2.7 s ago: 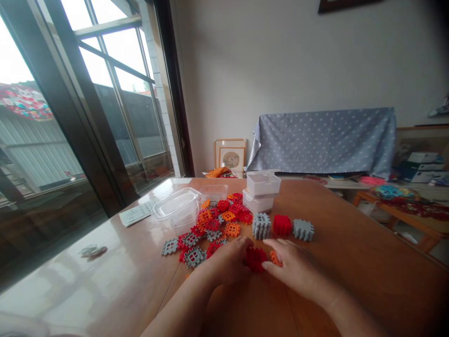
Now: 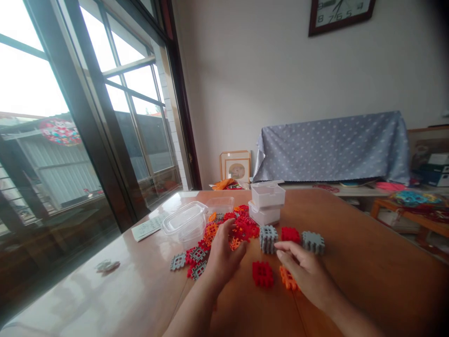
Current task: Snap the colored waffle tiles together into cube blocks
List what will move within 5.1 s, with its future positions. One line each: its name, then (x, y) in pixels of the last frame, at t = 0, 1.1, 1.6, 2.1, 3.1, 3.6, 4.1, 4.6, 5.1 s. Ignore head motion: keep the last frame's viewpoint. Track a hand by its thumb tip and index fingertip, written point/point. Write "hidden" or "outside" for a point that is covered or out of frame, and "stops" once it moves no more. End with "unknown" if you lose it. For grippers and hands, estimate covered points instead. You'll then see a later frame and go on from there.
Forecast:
left hand: (243, 243)/(235, 222) (259, 276)/(264, 256) (255, 276)/(257, 262) (253, 281)/(258, 264) (250, 275)/(255, 261) (223, 245)/(227, 241) (238, 254)/(238, 253) (241, 250)/(240, 252) (232, 234)/(235, 240)
right hand: (278, 252)/(273, 249) (276, 255)/(270, 246) (274, 276)/(266, 256) (276, 277)/(267, 259) (297, 256)/(290, 254) (288, 251)/(287, 258) (286, 250)/(286, 257) (289, 248)/(287, 254) (289, 247)/(286, 252)

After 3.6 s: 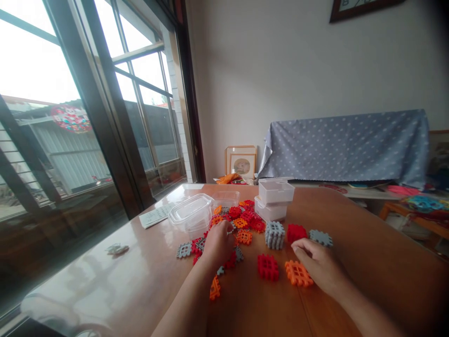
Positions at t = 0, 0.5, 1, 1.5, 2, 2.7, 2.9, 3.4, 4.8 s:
orange waffle tile: (243, 237) (243, 237) (243, 237) (243, 237) (243, 237) (251, 233) (262, 234) (286, 256) (300, 272)
left hand: (230, 237)/(233, 233) (243, 247)/(243, 245) (247, 243)/(245, 245) (239, 227)/(241, 233) (254, 250)/(258, 231) (245, 237)/(248, 234) (257, 238)/(252, 233) (281, 260)/(271, 252) (230, 224)/(231, 223)
right hand: (295, 248)/(293, 254) (293, 246)/(293, 253) (297, 245)/(294, 251) (298, 244)/(294, 248) (297, 243)/(294, 247) (297, 242)/(293, 246) (292, 248)/(287, 235) (283, 267)/(275, 241) (301, 251)/(295, 243)

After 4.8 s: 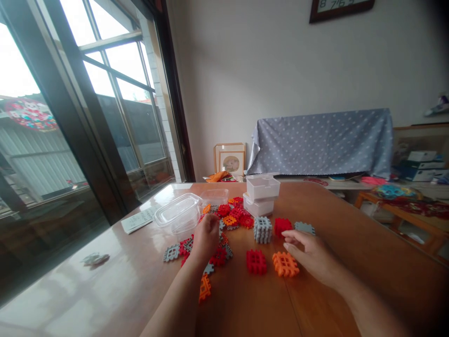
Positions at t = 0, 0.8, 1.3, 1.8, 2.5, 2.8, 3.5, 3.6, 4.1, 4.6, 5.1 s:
red waffle tile: (218, 256) (218, 256) (218, 256) (219, 255) (218, 254) (228, 253) (260, 250) (264, 252) (263, 260) (260, 263) (259, 263)
left hand: (218, 223)/(219, 223) (230, 229)/(232, 226) (206, 239)/(207, 239) (215, 273)/(223, 255) (217, 272)/(222, 255) unknown
right hand: (286, 244)/(281, 237) (293, 229)/(296, 243) (305, 225)/(298, 236) (302, 226)/(295, 236) (297, 227)/(292, 238) (297, 227)/(292, 238) (275, 255)/(271, 259) (278, 250)/(273, 253) (276, 253)/(266, 251) (272, 256)/(262, 251) (273, 252)/(264, 246)

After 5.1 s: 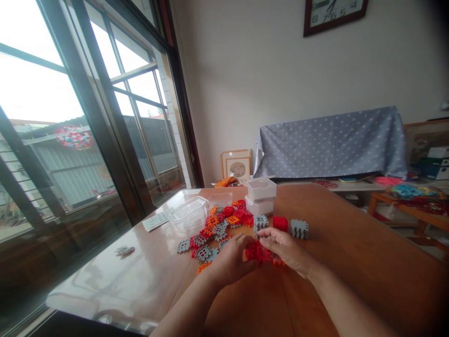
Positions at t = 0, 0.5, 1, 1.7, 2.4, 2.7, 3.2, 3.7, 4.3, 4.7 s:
left hand: (254, 262)/(256, 248) (247, 257)/(247, 248) (249, 260)/(249, 247) (226, 229)/(228, 223) (238, 220)/(235, 216) (233, 233)/(232, 227) (235, 230)/(237, 220) (239, 228)/(239, 217) (251, 244)/(258, 217) (257, 242)/(255, 226)
right hand: (263, 238)/(258, 236) (270, 228)/(266, 230) (271, 227)/(267, 230) (274, 225)/(272, 229) (272, 227)/(270, 231) (272, 228)/(271, 232) (277, 225)/(276, 229) (277, 225)/(276, 230) (266, 227)/(264, 230) (265, 227)/(267, 232)

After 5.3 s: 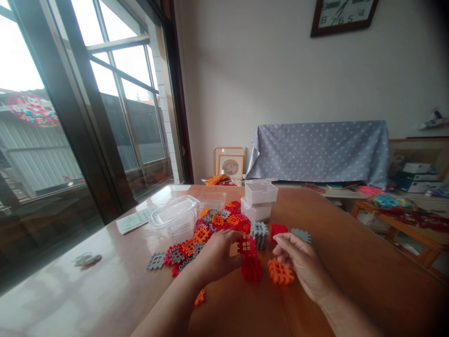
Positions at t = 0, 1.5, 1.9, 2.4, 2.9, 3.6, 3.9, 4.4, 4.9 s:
red waffle tile: (246, 246) (252, 260) (252, 260) (252, 260) (252, 260) hidden hidden hidden hidden
red waffle tile: hidden hidden hidden hidden (232, 227) (262, 252) (259, 259) (250, 252) (252, 259)
left hand: (242, 257)/(248, 242) (217, 236)/(221, 230) (224, 241)/(221, 230) (220, 234)/(225, 226) (234, 230)/(230, 228) (250, 262)/(255, 239) (252, 275)/(264, 249) (245, 261)/(249, 242) (241, 274)/(246, 248)
right hand: (279, 237)/(276, 244) (279, 238)/(277, 246) (278, 239)/(276, 247) (278, 238)/(275, 247) (275, 241)/(270, 246) (270, 245)/(263, 243) (267, 248)/(260, 250) (272, 242)/(265, 244) (276, 262)/(269, 263)

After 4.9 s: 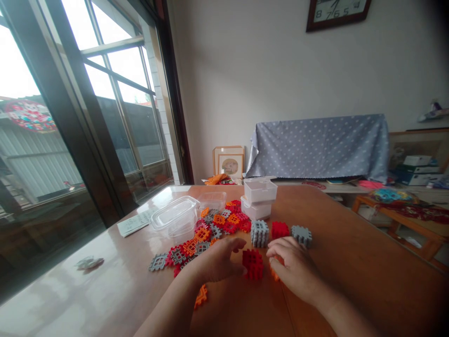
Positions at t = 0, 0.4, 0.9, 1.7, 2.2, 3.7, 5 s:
left hand: (242, 273)/(247, 247) (234, 269)/(237, 262) (237, 272)/(237, 271) (235, 273)/(234, 275) (251, 286)/(246, 250) (260, 287)/(254, 255) (229, 261)/(234, 259)
right hand: (276, 259)/(270, 261) (275, 265)/(271, 270) (274, 267)/(266, 271) (274, 268)/(271, 275) (275, 267)/(272, 275) (276, 261)/(264, 259) (276, 265)/(269, 269)

